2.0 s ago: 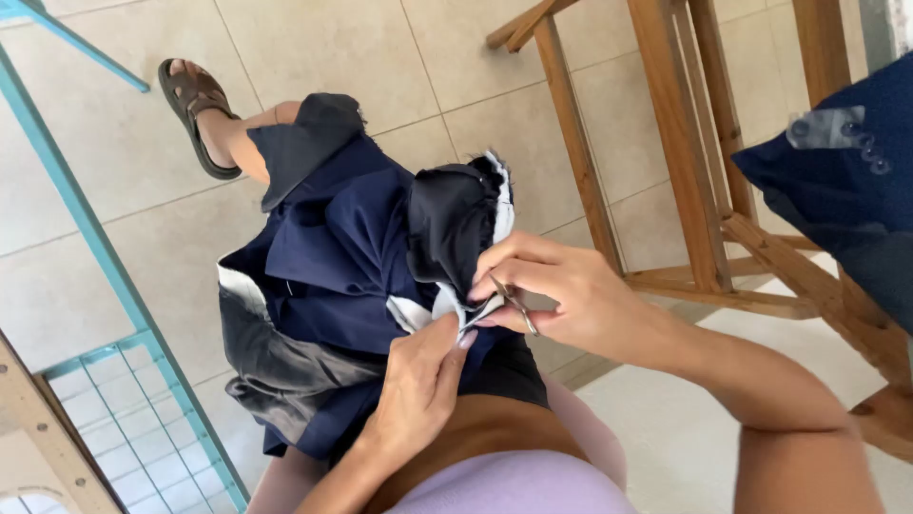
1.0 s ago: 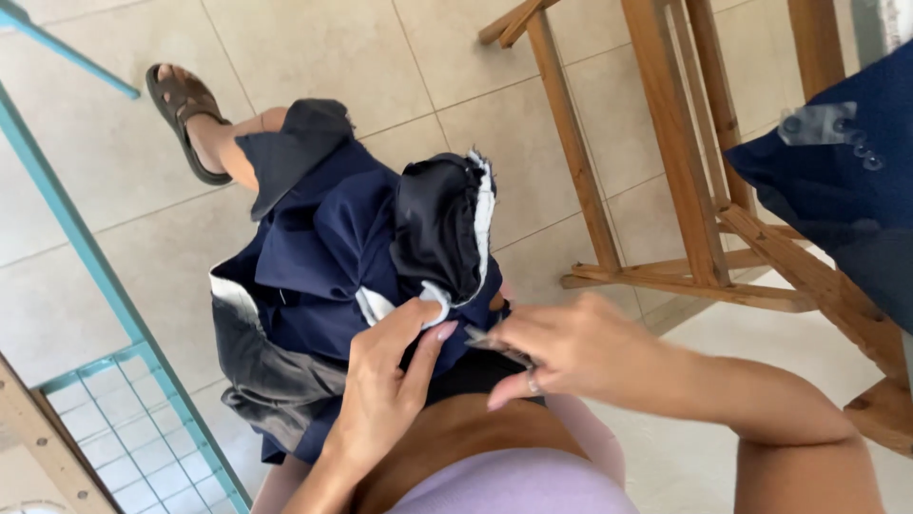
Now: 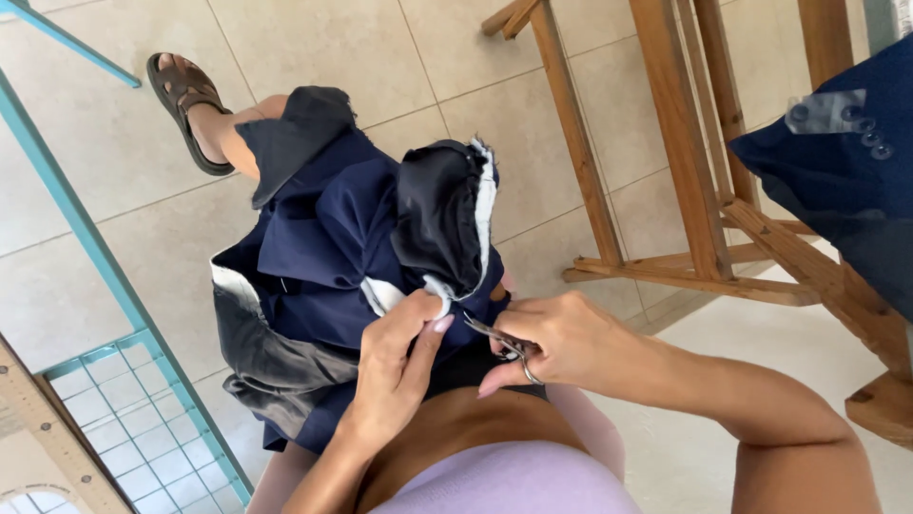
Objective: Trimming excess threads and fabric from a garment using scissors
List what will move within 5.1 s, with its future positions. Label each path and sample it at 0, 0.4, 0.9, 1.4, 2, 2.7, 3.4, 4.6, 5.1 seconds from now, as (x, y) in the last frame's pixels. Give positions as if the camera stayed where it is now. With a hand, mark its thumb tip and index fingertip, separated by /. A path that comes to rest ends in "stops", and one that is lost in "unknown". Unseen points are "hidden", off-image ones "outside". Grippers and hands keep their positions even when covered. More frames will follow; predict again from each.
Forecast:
small metal scissors: (504, 340) (499, 334) (501, 329) (508, 300) (516, 299) (490, 351) (495, 338) (494, 341) (507, 303)
right hand: (487, 399)/(511, 350) (478, 386)/(501, 337) (474, 365)/(510, 333) (460, 315)/(467, 296) (475, 315)/(478, 302) (470, 418)/(487, 347) (468, 383)/(488, 350) (463, 375)/(492, 350) (458, 316)/(459, 291)

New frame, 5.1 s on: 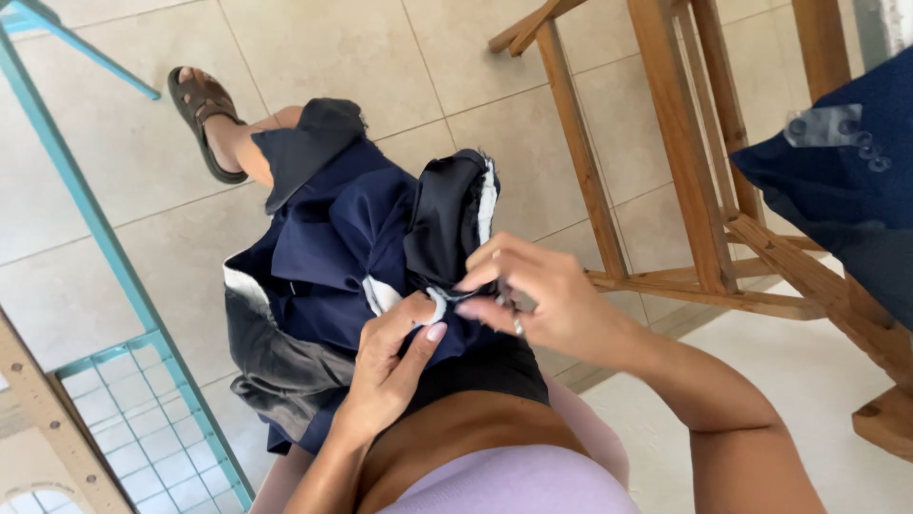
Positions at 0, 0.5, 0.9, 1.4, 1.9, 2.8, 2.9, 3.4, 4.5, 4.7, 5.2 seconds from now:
small metal scissors: (511, 303) (518, 303) (552, 277) (492, 354) (493, 345) (492, 346) (491, 344) (491, 343) (526, 309) (515, 296) (521, 323)
left hand: (438, 323)/(443, 328) (469, 342)/(440, 327) (438, 326)/(444, 331) (441, 326)/(446, 330) (445, 325)/(449, 330) (448, 325)/(450, 333) (444, 323)/(450, 331) (449, 328)/(455, 333) (440, 324)/(445, 336) (439, 326)/(446, 337) (449, 329)/(448, 332)
right hand: (463, 315)/(464, 291) (479, 311)/(478, 307) (492, 303)/(494, 266) (464, 410)/(477, 361) (464, 378)/(502, 364) (461, 380)/(500, 363) (460, 377)/(497, 362) (460, 376)/(502, 362) (479, 325)/(469, 281) (474, 308)/(480, 299) (477, 326)/(481, 319)

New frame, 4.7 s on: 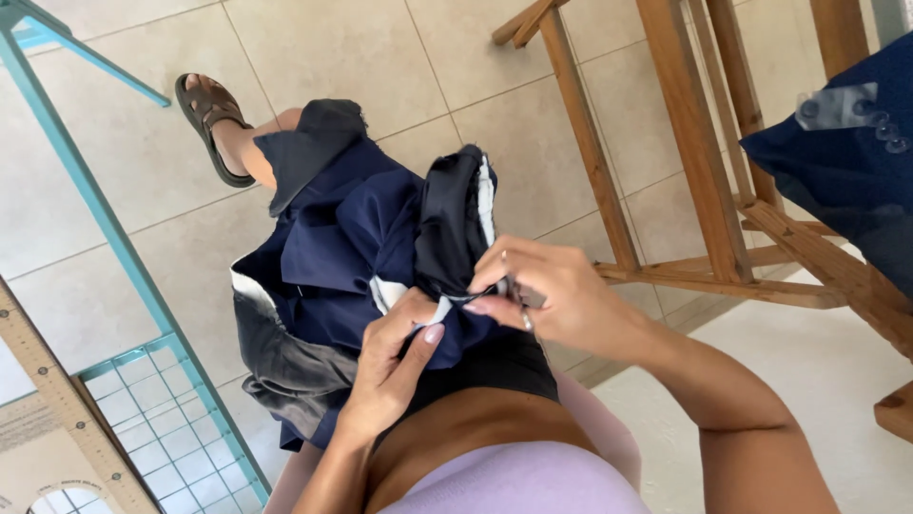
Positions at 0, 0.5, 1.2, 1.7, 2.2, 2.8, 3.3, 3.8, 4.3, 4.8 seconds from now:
small metal scissors: (514, 293) (520, 320) (492, 358) (495, 348) (496, 353) (496, 346) (527, 313) (565, 231) (529, 284) (525, 289)
left hand: (438, 324)/(446, 335) (447, 327)/(446, 330) (440, 332)/(449, 332) (441, 333)/(450, 337) (438, 328)/(446, 332) (442, 327)/(450, 327) (436, 325)/(444, 328) (329, 312)/(340, 327) (461, 368)/(396, 308) (444, 320)/(448, 305)
right hand: (472, 306)/(478, 297) (475, 324)/(478, 317) (474, 413)/(505, 359) (473, 391)/(490, 353) (476, 408)/(489, 361) (470, 386)/(497, 365) (484, 326)/(464, 283) (523, 246)/(530, 246) (485, 295)/(486, 283) (485, 293)/(491, 289)

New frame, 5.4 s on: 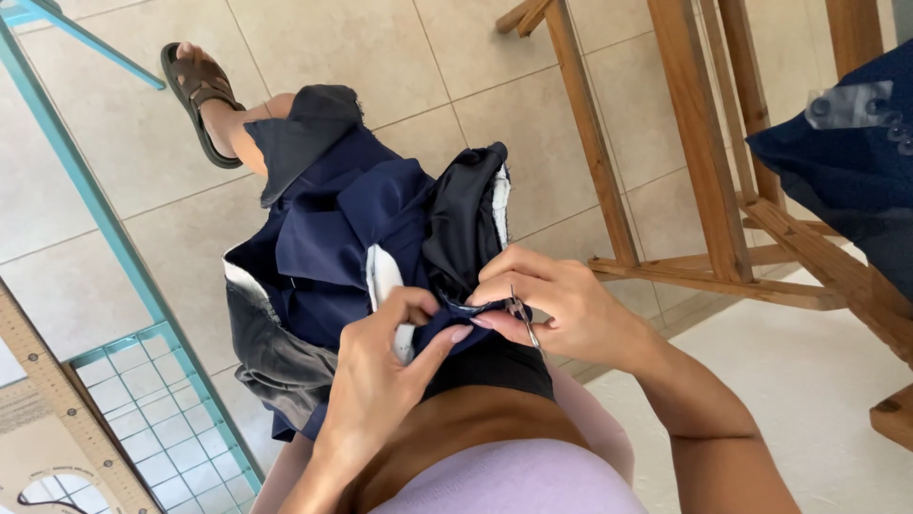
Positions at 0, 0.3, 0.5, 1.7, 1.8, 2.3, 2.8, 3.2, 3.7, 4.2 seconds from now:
small metal scissors: (521, 314) (536, 315) (544, 376) (496, 346) (494, 344) (496, 343) (492, 336) (491, 344) stops
left hand: (463, 330)/(438, 316) (455, 324)/(457, 323) (450, 323)/(454, 312) (443, 325)/(452, 310) (441, 327)/(451, 312) (444, 327)/(453, 315) (445, 324)/(456, 319) (441, 324)/(453, 318) (440, 321)/(453, 323) (434, 320)/(445, 327)
right hand: (479, 314)/(479, 303) (491, 328)/(485, 288) (500, 424)/(496, 353) (468, 394)/(490, 351) (466, 388)/(487, 347) (470, 389)/(493, 349) (464, 373)/(491, 362) (465, 398)/(487, 375) stops

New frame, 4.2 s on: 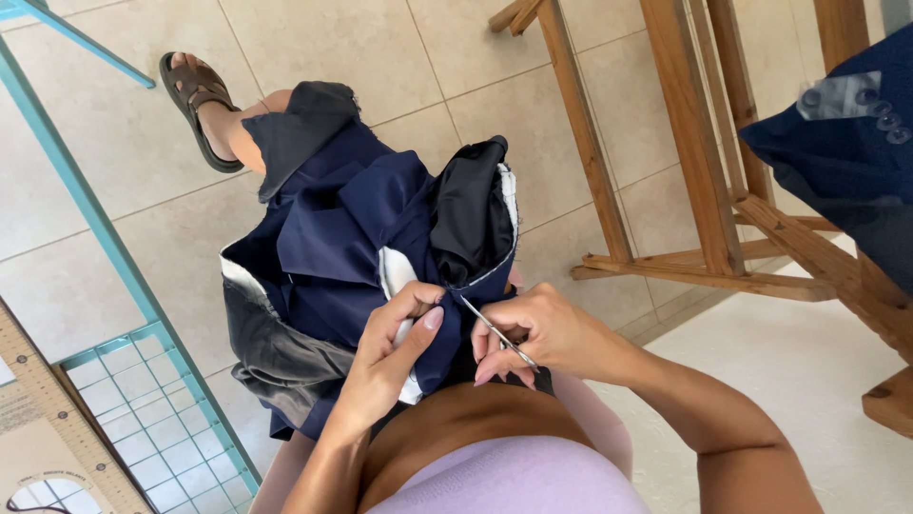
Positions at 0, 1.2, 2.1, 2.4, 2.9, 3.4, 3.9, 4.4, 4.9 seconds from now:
small metal scissors: (498, 334) (491, 326) (527, 303) (524, 311) (537, 288) (497, 348) (503, 341) stops
left hand: (437, 311)/(448, 319) (446, 313)/(455, 322) (460, 319)/(441, 301) (446, 303)/(446, 300) (437, 314)/(449, 316) (450, 318)/(460, 333) (452, 316)/(468, 326) stops
right hand: (470, 382)/(491, 366) (458, 367)/(483, 362) (482, 311)/(495, 300) (480, 316)/(492, 304) (493, 300)/(483, 267) (468, 389)/(496, 370) (469, 374)/(493, 365) (470, 370)/(492, 367) (470, 380)/(492, 367)

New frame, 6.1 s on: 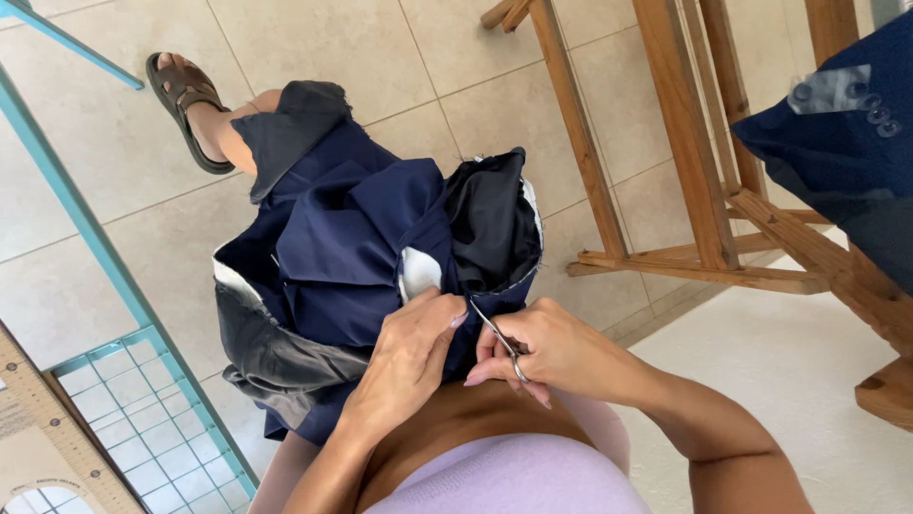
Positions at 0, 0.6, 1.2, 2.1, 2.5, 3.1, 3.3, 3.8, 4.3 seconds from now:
navy garment with dark lining: (364, 260) (363, 259) (362, 260) (371, 280) (331, 239) (310, 227) (313, 225) (315, 240) (315, 243)
small metal scissors: (499, 338) (499, 344) (539, 352) (534, 307) (442, 231) (501, 314) (522, 344) (453, 320) (451, 313)
left hand: (451, 317)/(459, 324) (449, 311)/(456, 328) (440, 302)/(447, 333) (442, 343)/(432, 362) (386, 296)/(370, 280) (375, 267)/(387, 259) (395, 267)/(405, 264) (394, 280)/(406, 281) (399, 284)/(408, 282)
right hand: (463, 385)/(493, 379) (467, 391)/(492, 385) (481, 369)/(476, 343) (468, 343)/(508, 338) (394, 258)/(403, 247) (466, 263)/(451, 182) (493, 403)/(455, 298) (434, 369)/(445, 332) (424, 355)/(440, 351)

